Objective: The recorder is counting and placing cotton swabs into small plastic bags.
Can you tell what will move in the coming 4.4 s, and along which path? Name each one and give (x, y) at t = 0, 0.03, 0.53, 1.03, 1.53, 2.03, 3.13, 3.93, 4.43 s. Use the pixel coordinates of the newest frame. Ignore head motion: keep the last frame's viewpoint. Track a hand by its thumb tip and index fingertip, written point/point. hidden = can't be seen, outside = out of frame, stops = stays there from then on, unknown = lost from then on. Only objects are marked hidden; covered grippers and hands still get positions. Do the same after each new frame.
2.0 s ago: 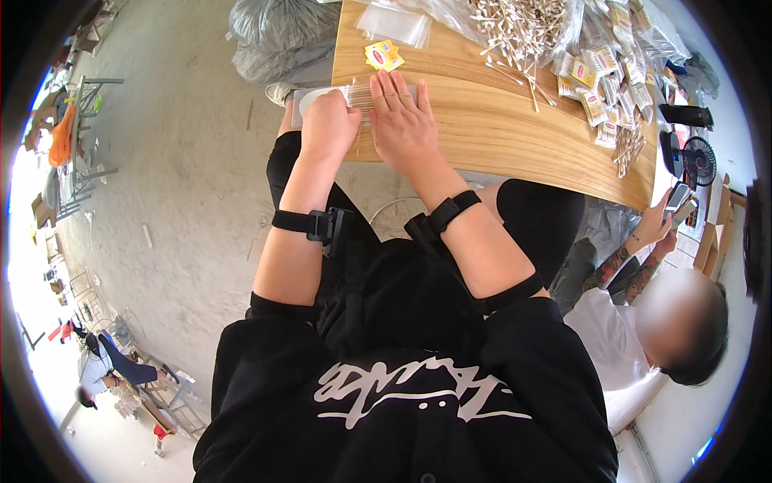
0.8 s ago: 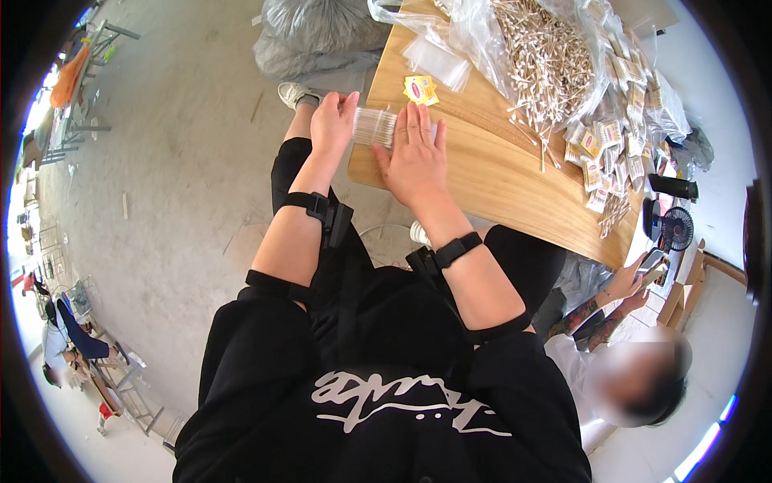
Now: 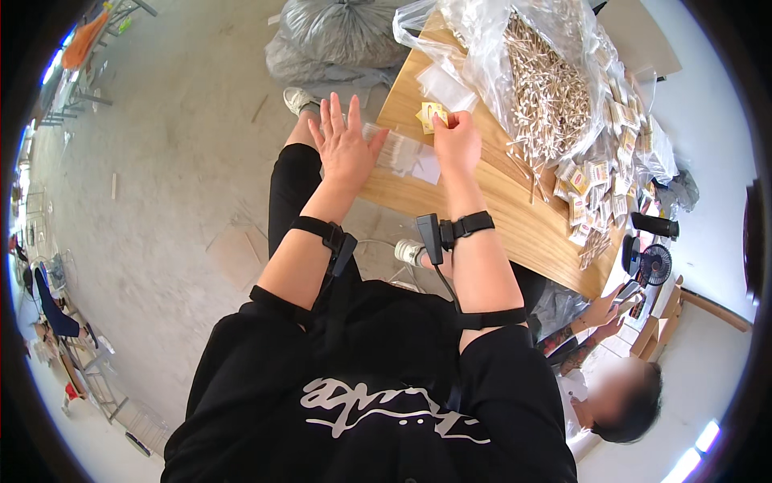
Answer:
yellow label card: (434, 116) (438, 116) (445, 134) (406, 146) (407, 150) (397, 149) (388, 145) stops
left hand: (385, 132)/(355, 97) (385, 131)/(355, 95) (388, 131)/(351, 97) (390, 131)/(349, 98) (387, 124)/(347, 98) (366, 110)/(346, 110) (456, 173)/(458, 142) (456, 187)/(465, 161) (453, 192)/(454, 188)
right hand: (435, 119)/(447, 122) (438, 119)/(448, 124) (439, 134)/(440, 126) (409, 141)/(416, 135) (417, 139)/(418, 141) (405, 138)/(406, 140) (513, 184)/(528, 179) (500, 192)/(507, 184) (498, 197)/(500, 195)

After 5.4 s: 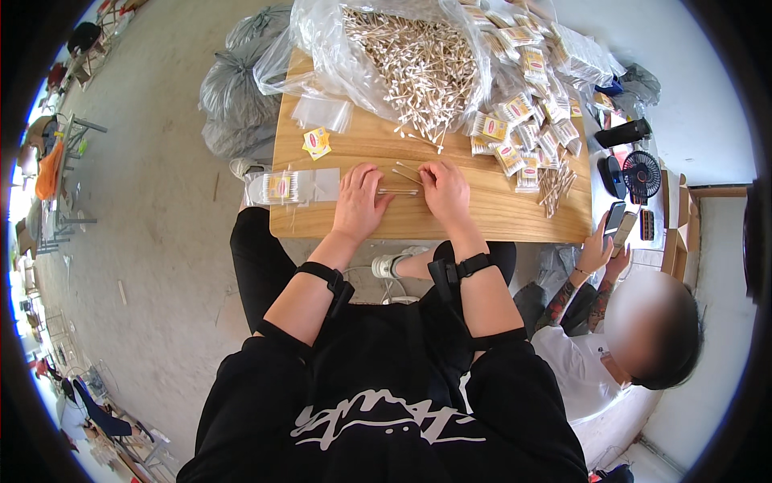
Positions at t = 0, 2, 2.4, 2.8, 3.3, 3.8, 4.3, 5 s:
bunch of cotton swabs: (397, 191) (402, 190) (401, 184) (421, 186) (413, 181) (403, 188) stops
left hand: (389, 195)/(380, 175) (392, 196)/(386, 173) (398, 190)/(390, 160) (412, 195)/(401, 162) (407, 192)/(397, 164) (389, 193)/(382, 175) (391, 189)/(385, 165) (399, 196)/(398, 177)
right hand: (423, 175)/(423, 173) (427, 178)/(430, 169) (409, 167)/(409, 163) (428, 173)/(428, 170) (419, 169)/(418, 165) (426, 155)/(431, 154) (434, 169)/(430, 162) (433, 144)/(440, 147)

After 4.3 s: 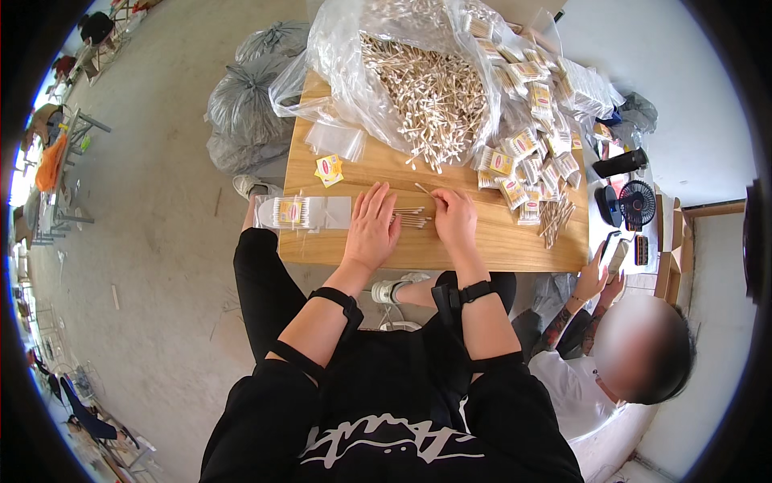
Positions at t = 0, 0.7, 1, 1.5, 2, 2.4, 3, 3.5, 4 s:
left hand: (397, 218)/(393, 195) (406, 226)/(405, 207) (403, 220)/(397, 199) (400, 220)/(393, 191) (398, 218)/(390, 192) (397, 217)/(388, 190) (403, 227)/(397, 193) stops
right hand: (440, 200)/(436, 193) (439, 175)/(445, 178) (441, 203)/(446, 204) (436, 190)/(439, 186) (422, 191)/(424, 191) (419, 191)/(411, 189) (416, 231)/(439, 197) (406, 223)/(414, 190) (410, 211)/(418, 184)

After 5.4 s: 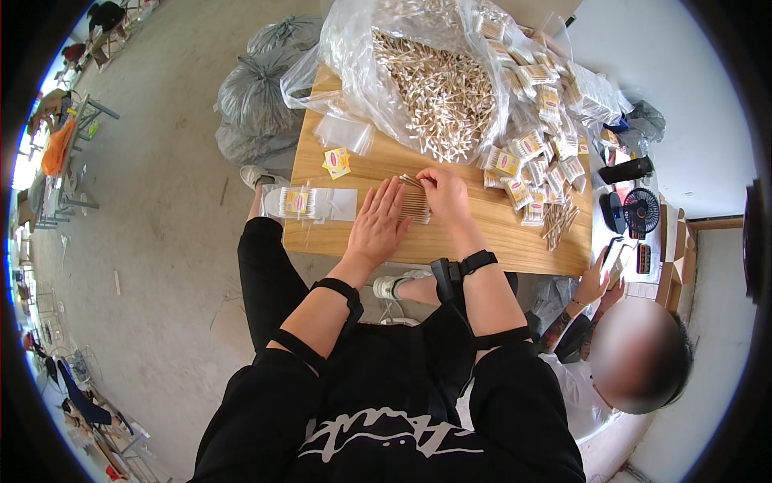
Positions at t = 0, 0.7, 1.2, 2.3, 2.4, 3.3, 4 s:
right hand: (425, 180)/(421, 178) (414, 220)/(427, 188) (438, 222)/(428, 220) (439, 220)/(429, 213) (440, 221)/(429, 213) (438, 217)/(430, 207) (435, 215)/(429, 202)

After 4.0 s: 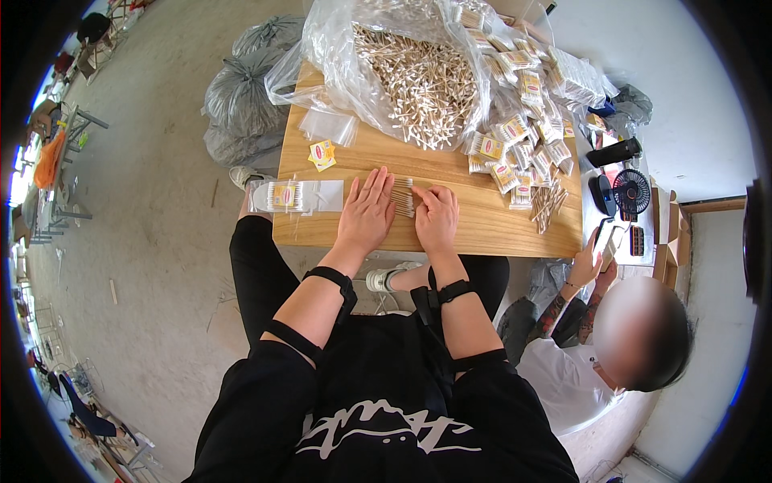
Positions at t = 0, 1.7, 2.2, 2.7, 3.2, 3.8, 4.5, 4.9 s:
small clear plastic bag: (268, 194) (268, 194) (286, 199) (289, 196) (286, 197) (286, 198) (288, 198) (279, 199)
bunch of cotton swabs: (402, 197) (387, 194) (342, 194) (301, 194) (303, 197) (298, 196) (289, 194) (283, 196)
right hand: (423, 203)/(415, 190) (400, 207)/(405, 180) unknown

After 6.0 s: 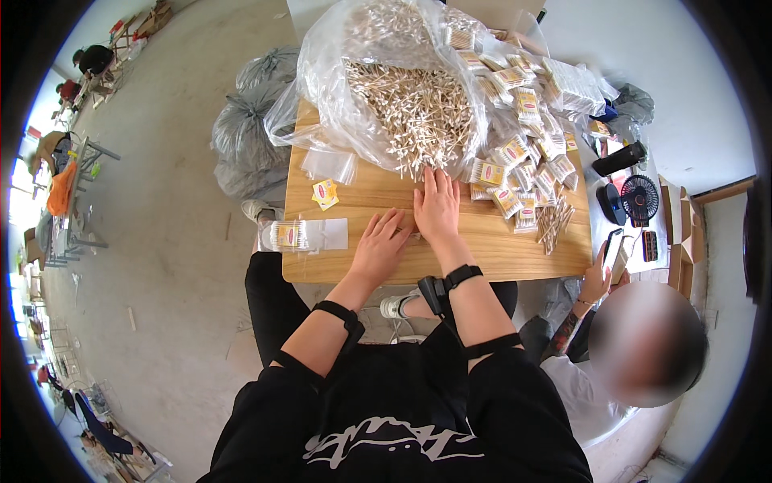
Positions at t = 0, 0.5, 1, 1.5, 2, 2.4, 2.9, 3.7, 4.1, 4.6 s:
left hand: (402, 241)/(409, 226) (391, 250)/(401, 237) (389, 253)/(393, 242) (383, 230)/(383, 217) (383, 242)/(387, 235) (388, 241)/(390, 232) (391, 239)/(391, 226) (390, 237)/(391, 217) (393, 239)/(396, 223) (396, 242)/(398, 225)
right hand: (418, 191)/(426, 168) (431, 227)/(432, 215) (431, 225)/(436, 219) (425, 225)/(427, 222) (426, 228)/(429, 227) (406, 213)/(407, 210) (430, 220)/(434, 215) (413, 228)/(414, 224) (412, 215)/(413, 213) (427, 197)/(438, 193)

